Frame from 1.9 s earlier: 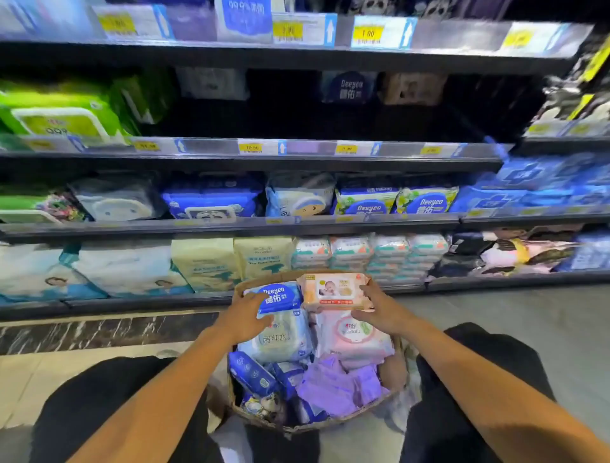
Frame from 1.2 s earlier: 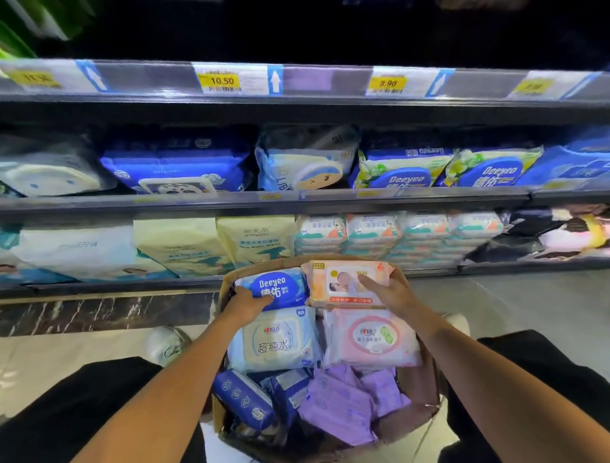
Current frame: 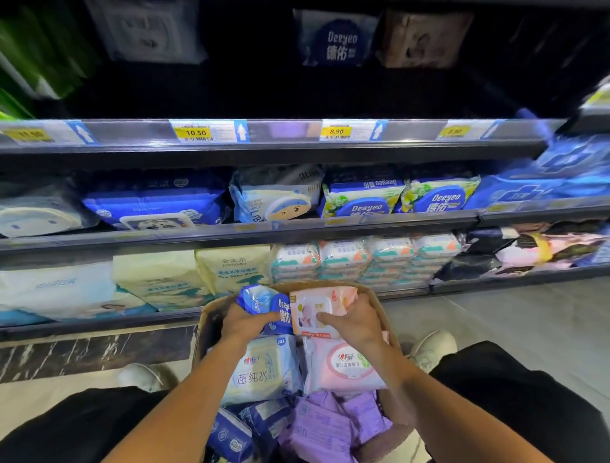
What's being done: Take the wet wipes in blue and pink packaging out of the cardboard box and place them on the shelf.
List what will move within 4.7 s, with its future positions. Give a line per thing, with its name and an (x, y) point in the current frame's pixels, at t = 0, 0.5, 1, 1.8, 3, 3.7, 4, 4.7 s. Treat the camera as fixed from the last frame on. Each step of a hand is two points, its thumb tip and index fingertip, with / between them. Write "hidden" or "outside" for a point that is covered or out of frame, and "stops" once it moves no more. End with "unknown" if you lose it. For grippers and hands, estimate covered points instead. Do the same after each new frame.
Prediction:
blue Deeyeo wet wipes pack: (265, 308) (260, 281) (273, 210) (275, 94) (330, 104) (378, 62) (366, 88) (361, 84)
peach-pink baby wipes pack: (323, 310) (356, 280) (451, 202) (475, 64) (533, 54) (560, 53) (560, 53) (514, 64)
left hand: (282, 319)/(262, 310) (265, 295)/(246, 283) (264, 231)/(245, 216) (271, 88)/(247, 99) (320, 110)/(293, 108) (355, 91)/(330, 51) (332, 120)/(321, 97) (380, 140)/(395, 82)
right hand: (315, 315)/(342, 305) (357, 286)/(377, 268) (460, 212)/(478, 185) (489, 60)/(513, 70) (475, 90)/(500, 45) (411, 88)/(458, 38) (396, 114)/(418, 78) (470, 104)/(492, 85)

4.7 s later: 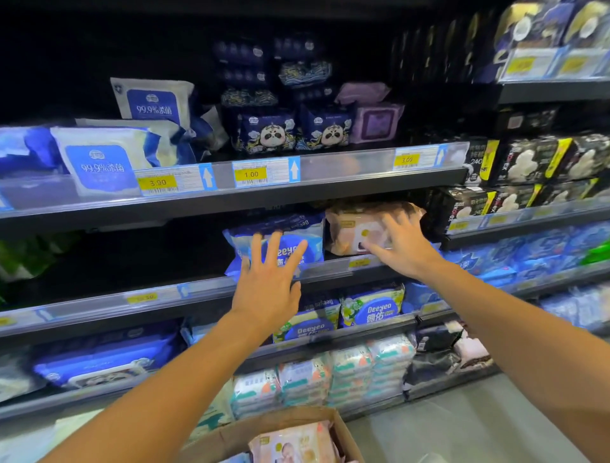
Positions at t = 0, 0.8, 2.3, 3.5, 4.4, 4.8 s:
blue Deeyeo wet wipes pack: (276, 243) (281, 235) hidden hidden (281, 228) (281, 228)
blue Deeyeo wet wipes pack: (236, 459) (236, 459) outside outside (230, 449) (227, 370)
peach-pink baby wipes pack: (294, 446) (294, 446) (286, 454) (282, 454) (291, 441) (326, 387)
left hand: (297, 282)/(300, 241) (319, 275)/(312, 244) outside (226, 458)/outside outside/(200, 456) (216, 422)/(190, 394)
right hand: (363, 244)/(379, 226) (366, 256)/(365, 239) (298, 451)/(300, 431) (271, 458)/(306, 438) (298, 451)/(316, 412) (339, 390)/(354, 351)

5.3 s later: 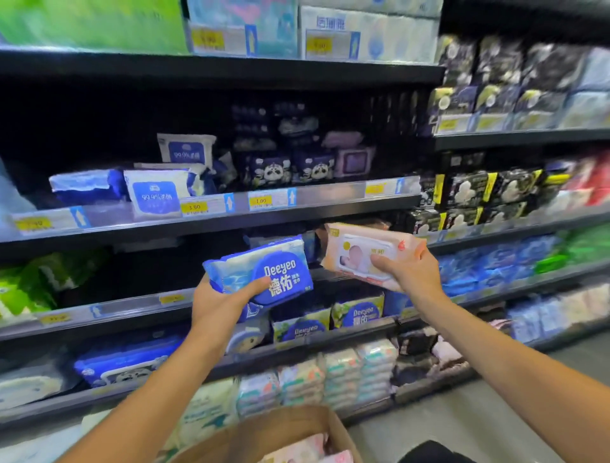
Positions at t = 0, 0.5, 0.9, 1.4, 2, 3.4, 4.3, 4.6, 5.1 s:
blue Deeyeo wet wipes pack: (259, 273) (261, 280) (256, 280) (266, 275) (294, 246) (287, 251) (286, 252) (287, 253) (285, 248)
peach-pink baby wipes pack: (373, 255) (350, 237) (348, 240) (353, 240) (353, 240) (360, 240) (357, 241) (359, 241) (355, 237)
left hand: (268, 284)/(246, 269) (269, 288)/(252, 271) (264, 287)/(248, 270) (271, 281)/(254, 266) (283, 272)/(267, 229) (313, 276)/(309, 244) (308, 272)/(304, 241) (314, 279)/(310, 260) (313, 269)/(308, 248)
right hand: (374, 259)/(398, 246) (356, 238)/(383, 221) (361, 242)/(381, 231) (326, 259)/(322, 249) (302, 264)/(328, 234) (349, 255)/(353, 238) (355, 257)/(358, 240) (349, 261)/(354, 258) (347, 255)/(349, 250)

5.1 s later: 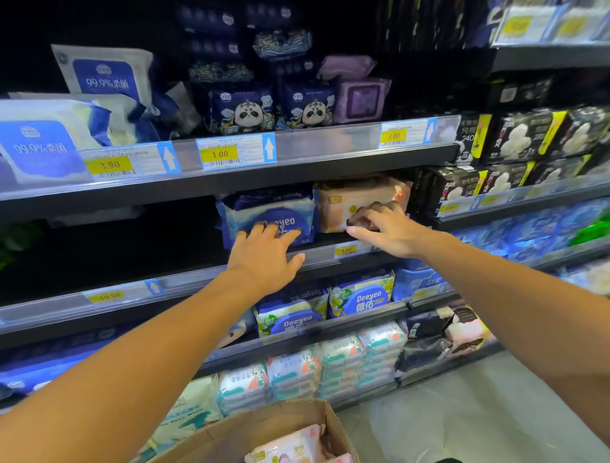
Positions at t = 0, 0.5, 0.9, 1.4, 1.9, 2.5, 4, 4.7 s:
blue Deeyeo wet wipes pack: (268, 221) (262, 231) stops
peach-pink baby wipes pack: (286, 448) (286, 448) (286, 448) (286, 448) (283, 459) (284, 461) (271, 460) (306, 434)
left hand: (304, 250)/(298, 221) (291, 277)/(282, 236) (234, 410)/(233, 364) outside outside outside outside outside
right hand: (351, 230)/(354, 221) (336, 261)/(337, 230) (296, 398)/(288, 345) (300, 453)/(283, 416) (296, 457)/(306, 455) outside/(304, 458) outside/(291, 461) (307, 450)/(316, 434)

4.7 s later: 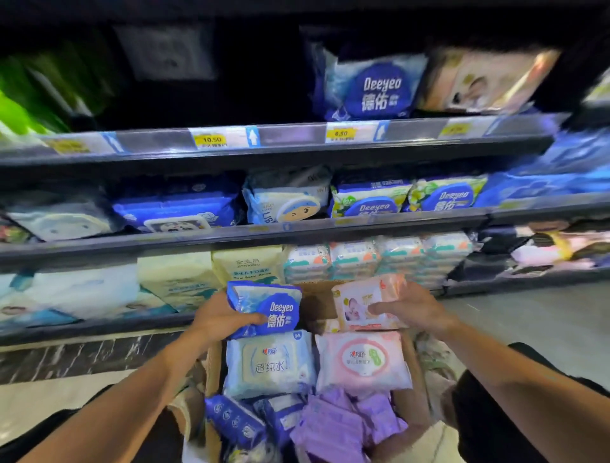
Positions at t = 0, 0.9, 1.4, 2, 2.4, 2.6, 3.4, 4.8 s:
blue Deeyeo wet wipes pack: (264, 308) (344, 134) (396, 55) (397, 76) (386, 80) (384, 71) (381, 83) (389, 77)
peach-pink baby wipes pack: (369, 303) (516, 155) (563, 128) (563, 114) (544, 70) (516, 69) (476, 92) (485, 75)
left hand: (268, 322)/(256, 308) (349, 166)/(319, 151) (394, 56)/(370, 72) (387, 85)/(358, 75) (374, 84)/(338, 70) (373, 66)/(333, 53) (368, 103)/(325, 91) (395, 105)/(384, 76)
right hand: (370, 313)/(378, 304) (535, 174)/(547, 154) (591, 135)/(595, 130) (593, 119)/(593, 116) (583, 59)/(566, 68) (557, 45)/(540, 62) (501, 103)/(558, 64) (487, 113)/(498, 70)

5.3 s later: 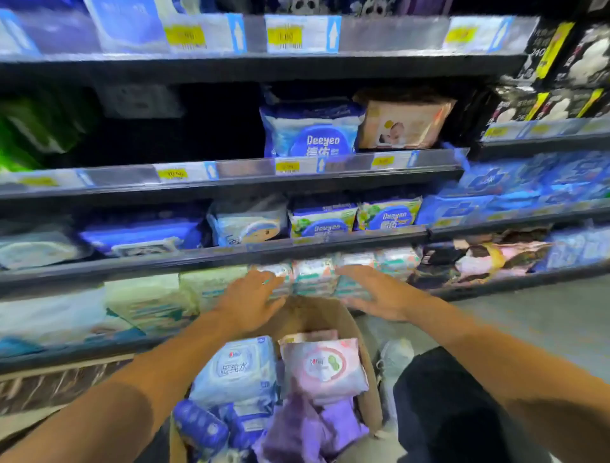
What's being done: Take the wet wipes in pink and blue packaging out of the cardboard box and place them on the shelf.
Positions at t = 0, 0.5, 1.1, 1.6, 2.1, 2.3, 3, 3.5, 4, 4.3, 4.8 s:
peach-pink baby wipes pack: (309, 338) (309, 338) (304, 344) (299, 333) (300, 303) (304, 280) (423, 126) (432, 118) (421, 129) (406, 129) (410, 130)
left hand: (284, 300)/(279, 289) (275, 318)/(272, 330) (295, 349)/(296, 356) (293, 344)/(288, 341) (293, 327)/(273, 303) (294, 308)/(274, 280) (398, 153)/(379, 100) (389, 137)/(399, 89) (380, 154)/(392, 107) (338, 152)/(339, 109) (331, 161)/(335, 124)
right hand: (342, 300)/(336, 270) (311, 326)/(322, 329) (302, 337)/(311, 341) (301, 346)/(314, 344) (310, 326)/(316, 314) (318, 298)/(335, 290) (441, 157)/(486, 131) (438, 142)/(482, 117) (434, 128)/(462, 115) (409, 141)/(444, 109) (404, 144)/(410, 119)

